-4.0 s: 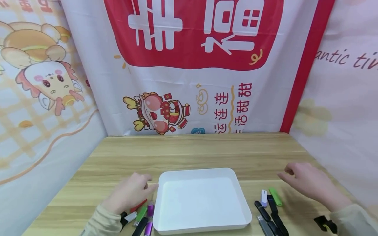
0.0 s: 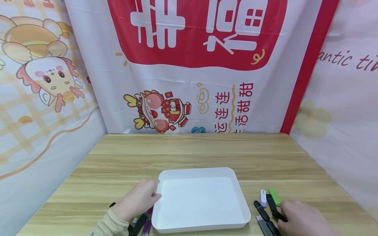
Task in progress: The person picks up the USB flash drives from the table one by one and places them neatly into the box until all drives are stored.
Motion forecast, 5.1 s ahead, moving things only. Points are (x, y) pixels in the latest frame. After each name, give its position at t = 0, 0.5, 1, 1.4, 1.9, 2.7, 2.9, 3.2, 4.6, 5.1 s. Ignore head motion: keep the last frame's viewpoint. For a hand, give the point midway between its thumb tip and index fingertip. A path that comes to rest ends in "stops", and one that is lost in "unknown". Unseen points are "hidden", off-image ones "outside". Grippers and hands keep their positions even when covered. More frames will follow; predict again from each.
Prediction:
black USB flash drive: (281, 218) (276, 202) (261, 187) (245, 172) (230, 170) (221, 177) (220, 178) (219, 178) (219, 180) (223, 180)
right hand: (278, 221) (273, 206) (258, 190) (241, 175) (226, 173) (219, 179) (218, 179) (217, 178) (220, 176) (233, 170)

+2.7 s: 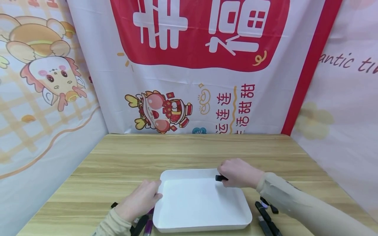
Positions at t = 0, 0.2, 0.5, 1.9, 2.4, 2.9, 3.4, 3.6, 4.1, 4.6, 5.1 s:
right hand: (221, 180) (220, 180) (219, 179) (221, 178) (235, 171) (262, 183) (272, 207) (272, 213) (269, 226) (274, 233) (277, 234)

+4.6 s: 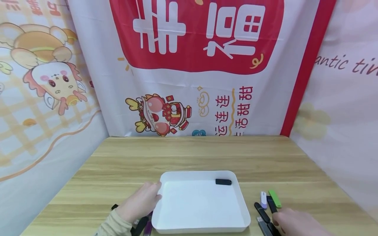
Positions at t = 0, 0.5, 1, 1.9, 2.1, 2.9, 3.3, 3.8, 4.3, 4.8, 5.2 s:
black USB flash drive with translucent cap: (274, 229) (274, 229) (275, 229) (273, 220) (273, 218) (267, 200) (258, 188) (245, 180) (239, 177) (230, 175) (226, 178)
right hand: (273, 233) (277, 234) outside (271, 225) (270, 223) (266, 206) (257, 192) (244, 184) (237, 181) (228, 179) (224, 181)

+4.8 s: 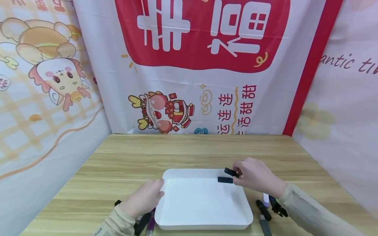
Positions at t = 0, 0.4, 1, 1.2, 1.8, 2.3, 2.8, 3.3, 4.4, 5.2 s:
black USB flash drive with translucent cap: (232, 172) (228, 176) (226, 180) (226, 181) (225, 185) stops
right hand: (231, 177) (226, 179) (225, 182) (226, 183) (226, 185) (225, 185) (225, 183) (226, 183) (237, 178) (265, 179)

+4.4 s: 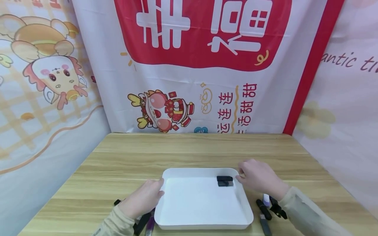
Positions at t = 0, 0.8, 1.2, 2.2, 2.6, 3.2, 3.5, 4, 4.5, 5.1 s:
right hand: (237, 177) (264, 178) (273, 179) (277, 191) (279, 193) (278, 193) (278, 194) (278, 196) stops

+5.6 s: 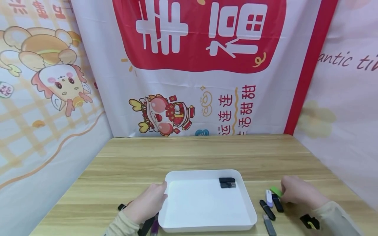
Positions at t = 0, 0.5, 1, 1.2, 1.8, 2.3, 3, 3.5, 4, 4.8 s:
green USB flash drive: (276, 192) (276, 192) (276, 191) (276, 192) (274, 183) (264, 175) (234, 171) (228, 183) (228, 188) (228, 189)
right hand: (280, 197) (280, 197) (280, 196) (280, 196) (275, 189) (265, 182) (236, 176) (231, 183) (232, 188) (231, 187)

